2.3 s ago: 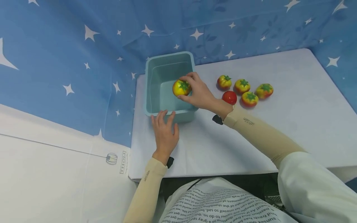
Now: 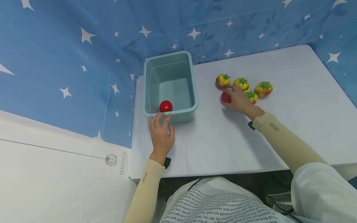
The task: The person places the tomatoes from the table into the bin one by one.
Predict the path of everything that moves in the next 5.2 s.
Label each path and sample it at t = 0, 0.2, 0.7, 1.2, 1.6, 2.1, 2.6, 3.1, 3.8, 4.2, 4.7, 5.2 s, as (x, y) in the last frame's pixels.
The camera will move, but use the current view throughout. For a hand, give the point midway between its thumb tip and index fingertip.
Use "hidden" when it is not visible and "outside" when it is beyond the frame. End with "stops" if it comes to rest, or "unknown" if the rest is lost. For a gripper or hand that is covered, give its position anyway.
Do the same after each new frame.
red and yellow tomato: (227, 97) (227, 97) (226, 97) (221, 90) (211, 82) (194, 80) (179, 90) (177, 95) (172, 85) stops
right hand: (227, 98) (227, 99) (228, 96) (223, 89) (214, 83) (195, 80) (180, 91) (177, 97) (181, 98) (207, 80) (245, 76) (254, 91)

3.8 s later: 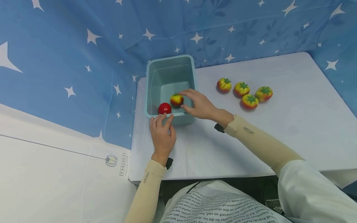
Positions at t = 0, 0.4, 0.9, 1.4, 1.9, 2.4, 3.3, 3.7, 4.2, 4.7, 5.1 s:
red and yellow tomato: (250, 102) (250, 102) (250, 102) (250, 102) (250, 101) (246, 102) (238, 86) (224, 81) (205, 82) (189, 92) (183, 98)
right hand: (183, 100) (209, 84) (247, 80) (254, 95) (253, 97) (250, 102) (240, 85) (226, 79) (206, 82) (190, 93) (183, 100)

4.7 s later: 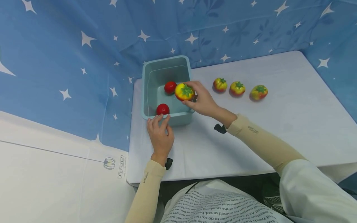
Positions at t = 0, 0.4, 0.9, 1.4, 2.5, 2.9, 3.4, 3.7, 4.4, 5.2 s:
red and yellow tomato: (185, 92) (178, 99) (183, 110) stops
red and yellow tomato: (259, 93) (259, 93) (259, 93) (259, 93) (259, 93) (259, 93) (257, 92) (257, 93) (252, 90) (230, 81)
right hand: (186, 93) (179, 100) (176, 104) (194, 90) (259, 83) (261, 86) (260, 91) (261, 91) (255, 88) (232, 77)

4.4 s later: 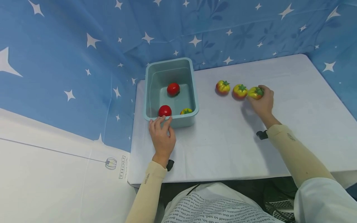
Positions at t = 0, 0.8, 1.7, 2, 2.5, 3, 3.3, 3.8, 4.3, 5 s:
red and yellow tomato: (255, 94) (234, 84) (196, 90) (185, 96) (179, 105) (171, 114) stops
right hand: (258, 91) (235, 80) (197, 88) (185, 95) (178, 105) (184, 103) (208, 87) (245, 76) (242, 88) (241, 92)

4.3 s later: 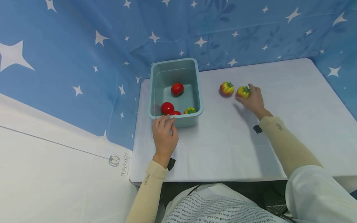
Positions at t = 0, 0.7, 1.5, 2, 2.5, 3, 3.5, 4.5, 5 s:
red and yellow tomato: (243, 93) (242, 96) (237, 83) (219, 76) (203, 85) (191, 95) (184, 104) (166, 112) (166, 112)
right hand: (246, 89) (245, 93) (240, 80) (221, 73) (204, 83) (191, 95) (184, 106) (221, 80) (234, 85)

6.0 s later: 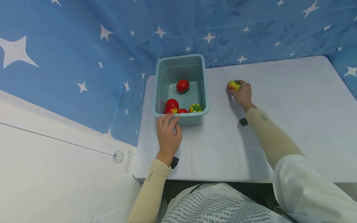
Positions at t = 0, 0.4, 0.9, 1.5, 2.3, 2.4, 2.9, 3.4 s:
red and yellow tomato: (234, 87) (233, 81) (220, 71) (205, 71) (192, 86) (192, 87) (187, 98) (187, 98)
right hand: (238, 84) (237, 78) (223, 68) (208, 68) (195, 84) (195, 85) (203, 85) (220, 80)

